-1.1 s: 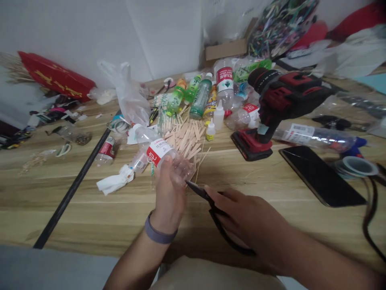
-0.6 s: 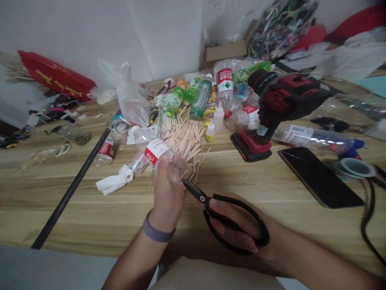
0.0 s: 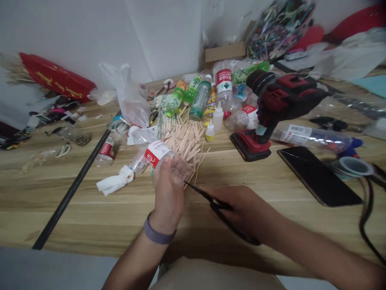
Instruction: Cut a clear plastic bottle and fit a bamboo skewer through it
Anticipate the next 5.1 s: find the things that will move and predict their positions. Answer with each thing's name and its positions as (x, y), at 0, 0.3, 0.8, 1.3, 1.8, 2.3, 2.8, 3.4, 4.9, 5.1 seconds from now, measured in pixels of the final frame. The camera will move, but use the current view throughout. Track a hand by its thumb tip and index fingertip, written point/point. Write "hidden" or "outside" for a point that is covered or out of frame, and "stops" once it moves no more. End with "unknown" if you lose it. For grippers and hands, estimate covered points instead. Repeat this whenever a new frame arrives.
clear plastic bottle with red and white label: (162, 156) (161, 156) (164, 156) (163, 157) (162, 158) (164, 157) (162, 156) (165, 155) (166, 153) (165, 149)
large black scissors: (221, 209) (223, 209) (221, 211) (219, 210) (219, 208) (218, 198) (217, 196) (219, 206) (220, 201) (224, 211)
left hand: (168, 153)/(172, 156) (166, 153)/(172, 157) (168, 153)/(174, 157) (168, 153)/(174, 158) (169, 153)/(174, 158) (169, 154)/(172, 157) (170, 152)/(171, 156) (172, 151)/(175, 155) (177, 150)/(176, 156) (169, 148)/(180, 152)
right hand: (209, 204)/(201, 205) (204, 203)/(201, 209) (210, 202)/(203, 202) (211, 202)/(200, 199) (212, 204)/(200, 197) (215, 202)/(201, 191) (218, 199)/(202, 186) (213, 201)/(201, 193) (223, 200)/(206, 183) (211, 190)/(189, 210)

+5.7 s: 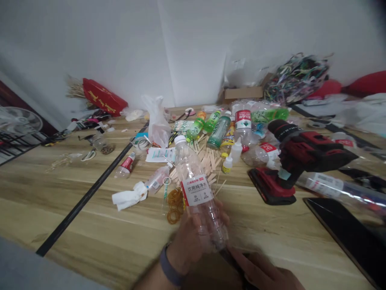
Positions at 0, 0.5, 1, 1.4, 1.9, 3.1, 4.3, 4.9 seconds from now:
clear plastic bottle with red and white label: (198, 192) (194, 187) (194, 185) (190, 181) (192, 181) (191, 183) (197, 179) (197, 175)
large black scissors: (248, 261) (248, 259) (242, 253) (251, 260) (254, 264) (242, 243) (250, 257) (237, 249)
left hand: (198, 216)/(220, 207) (208, 194)/(202, 189) (207, 185)/(199, 187) (203, 183)/(200, 184) (203, 184)/(202, 185) (205, 183)/(201, 186) (195, 173)/(203, 176) (202, 174)/(203, 176)

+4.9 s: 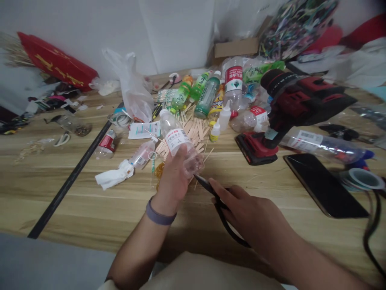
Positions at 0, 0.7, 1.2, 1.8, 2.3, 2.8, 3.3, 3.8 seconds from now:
clear plastic bottle with red and white label: (180, 144) (173, 145) (169, 144) (171, 143) (171, 137) (170, 138) (177, 129) (173, 137)
large black scissors: (221, 205) (222, 194) (219, 191) (223, 189) (226, 200) (228, 203) (229, 219) (229, 190)
left hand: (185, 143)/(187, 145) (188, 145)/(184, 149) (182, 142)/(179, 146) (189, 142)/(183, 151) (182, 136)/(183, 140) (179, 139)/(183, 142) (177, 129)/(190, 130) (189, 133)/(189, 141)
right hand: (223, 200)/(208, 182) (225, 193)/(208, 175) (216, 190)/(204, 178) (226, 187)/(209, 173) (205, 191)/(194, 185) (215, 182)/(191, 194) (219, 190)/(193, 201) (232, 189)/(215, 169)

